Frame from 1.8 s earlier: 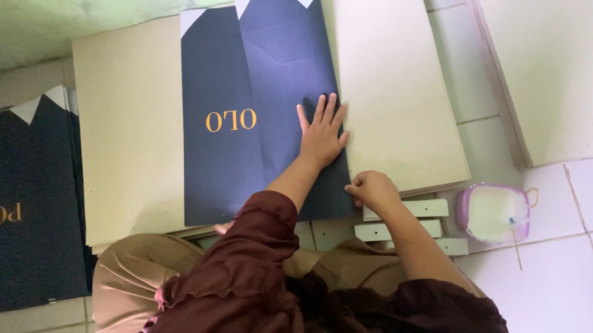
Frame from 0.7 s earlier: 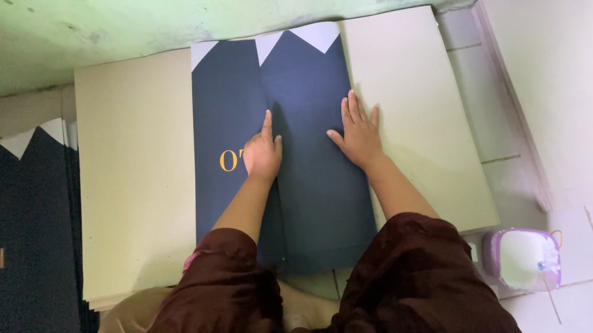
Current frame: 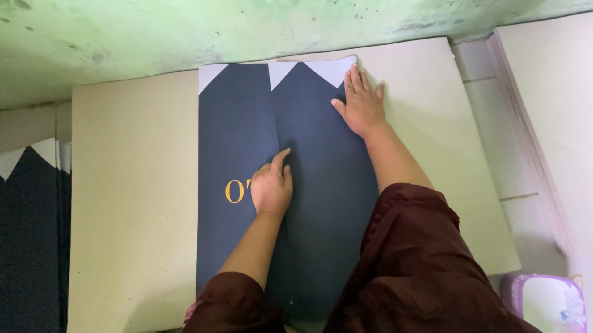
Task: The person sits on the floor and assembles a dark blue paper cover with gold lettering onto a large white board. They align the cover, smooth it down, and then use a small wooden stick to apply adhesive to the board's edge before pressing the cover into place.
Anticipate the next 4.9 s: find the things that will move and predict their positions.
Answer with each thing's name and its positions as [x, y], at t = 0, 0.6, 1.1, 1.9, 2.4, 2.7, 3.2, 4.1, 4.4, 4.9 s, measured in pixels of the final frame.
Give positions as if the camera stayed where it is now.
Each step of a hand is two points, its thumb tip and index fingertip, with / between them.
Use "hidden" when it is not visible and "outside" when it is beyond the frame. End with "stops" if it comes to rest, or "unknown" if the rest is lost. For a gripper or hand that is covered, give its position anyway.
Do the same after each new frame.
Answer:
dark blue POLO paper cover: [283, 190] [286, 187] [286, 186] [289, 182] [289, 183] [301, 187] [343, 191] [306, 185] stops
left hand: [286, 168]/[287, 149] [284, 169]/[286, 157] [284, 168]/[283, 151] [286, 163]/[285, 150] [284, 165]/[272, 140] [317, 135]/[352, 130] [410, 191]/[403, 160] [341, 147]/[323, 132] [348, 155]/[332, 135] [342, 160]/[340, 141]
right hand: [333, 98]/[348, 73] [340, 93]/[350, 66] [340, 93]/[350, 67] [356, 102]/[367, 93] [365, 110]/[370, 101] [429, 136]/[411, 127] [495, 160]/[469, 154] [360, 190]/[377, 159] [377, 176]/[394, 148] [377, 156]/[392, 128]

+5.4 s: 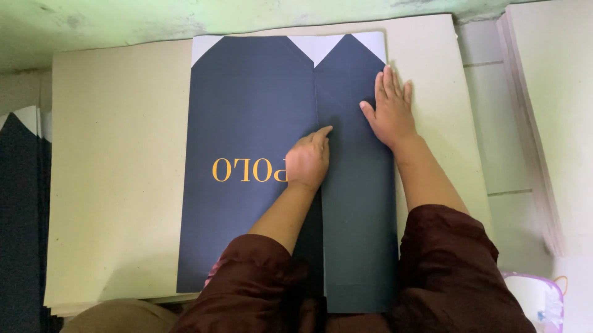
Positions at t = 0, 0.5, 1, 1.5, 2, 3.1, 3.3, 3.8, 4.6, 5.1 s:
dark blue POLO paper cover: [287, 166] [287, 168] [287, 165] [286, 165] [287, 159] [301, 173] [303, 171] [301, 165] [301, 167] [302, 158]
left hand: [325, 140]/[329, 127] [327, 140]/[329, 129] [324, 138]/[328, 133] [324, 137]/[328, 134] [327, 156]/[320, 135] [343, 218]/[326, 185] [342, 208]/[332, 181] [406, 233]/[404, 199] [407, 192]/[403, 162] [405, 141]/[399, 113]
right hand: [360, 102]/[379, 75] [359, 84]/[379, 53] [362, 64]/[378, 38] [373, 85]/[380, 68] [381, 152]/[380, 131] [392, 290]/[402, 250] [396, 291]/[404, 253] [395, 293]/[401, 251] [398, 294]/[400, 249] [391, 289]/[397, 247]

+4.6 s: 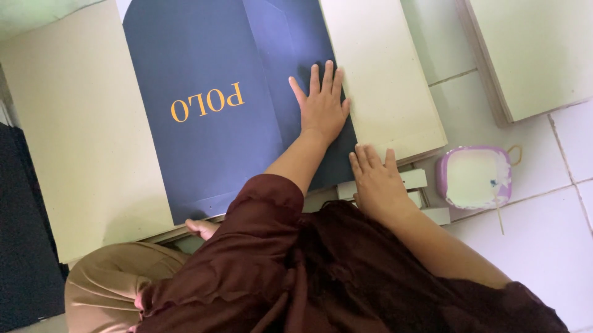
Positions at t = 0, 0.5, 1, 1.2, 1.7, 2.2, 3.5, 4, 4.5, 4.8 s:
dark blue POLO paper cover: [241, 97] [241, 88] [243, 90] [242, 90] [243, 90] [241, 90] [236, 83] [239, 81] [239, 86] [239, 88]
left hand: [348, 100]/[339, 72] [338, 50]/[326, 22] [333, 41]/[321, 9] [331, 36]/[319, 4] [327, 23]/outside outside outside outside outside outside
right hand: [357, 196]/[352, 156] [352, 194]/[350, 155] [332, 129]/[339, 96] [321, 119]/[331, 83] [323, 107]/[332, 70] [321, 106]/[332, 69] stops

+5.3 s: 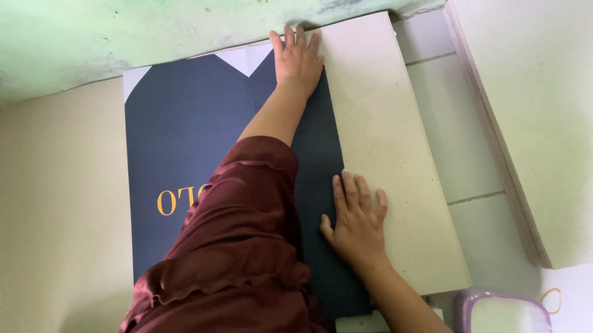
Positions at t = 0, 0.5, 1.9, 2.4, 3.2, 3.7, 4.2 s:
dark blue POLO paper cover: [236, 183] [237, 184] [230, 199] [233, 188] [232, 184] stops
left hand: [321, 54]/[316, 30] [324, 166]/[338, 149] outside/[286, 283] [280, 318]/[286, 286] [280, 325]/[281, 284] [270, 305]/[280, 281] [281, 319]/[283, 283]
right hand: [324, 217]/[336, 178] [338, 212]/[337, 187] [345, 266]/[337, 241] [336, 208]/[341, 179] [311, 120]/[322, 91] [300, 57]/[312, 31] [309, 152]/[323, 119]

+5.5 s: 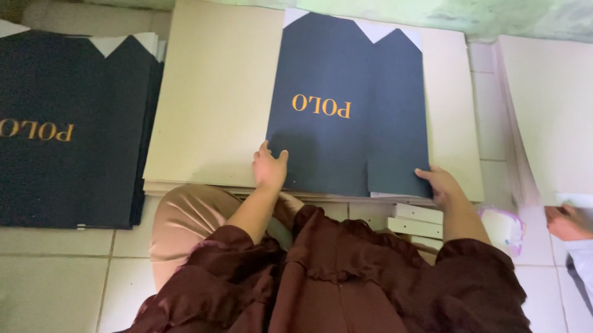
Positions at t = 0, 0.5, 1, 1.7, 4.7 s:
dark blue POLO paper cover: [347, 106] [344, 115] [84, 123] [64, 134] [215, 179]
left hand: [284, 153]/[265, 144] [254, 158]/[254, 153] outside [57, 204]/[29, 216] unknown
right hand: [411, 169]/[419, 163] [413, 208]/[410, 187] [186, 193]/[195, 174] [132, 196]/[152, 177] [424, 220]/[431, 218]

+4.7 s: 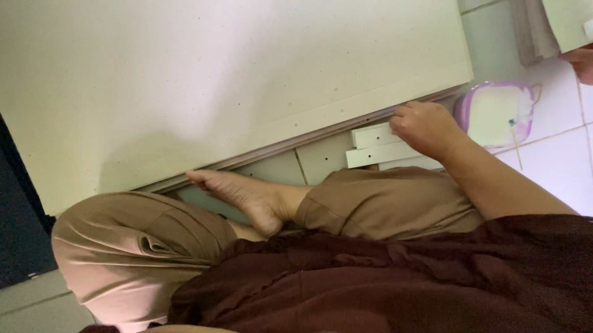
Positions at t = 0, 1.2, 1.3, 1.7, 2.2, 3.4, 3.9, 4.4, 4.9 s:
cardboard strip with two holes: [385, 134] [335, 186] [329, 172] [347, 88] [340, 94] [341, 97] [339, 101] stops
small glue brush stick: [516, 143] [516, 143] [516, 143] [516, 143] [515, 138] [538, 163] [514, 169] [438, 111] [353, 111]
right hand: [395, 131]/[401, 127] [341, 177]/[345, 183] [338, 171]/[347, 178] [380, 115]/[388, 102] [500, 152]/[512, 139] [567, 178]/[563, 177] [537, 198]/[535, 203] [440, 142]/[444, 137] [368, 130]/[368, 125]

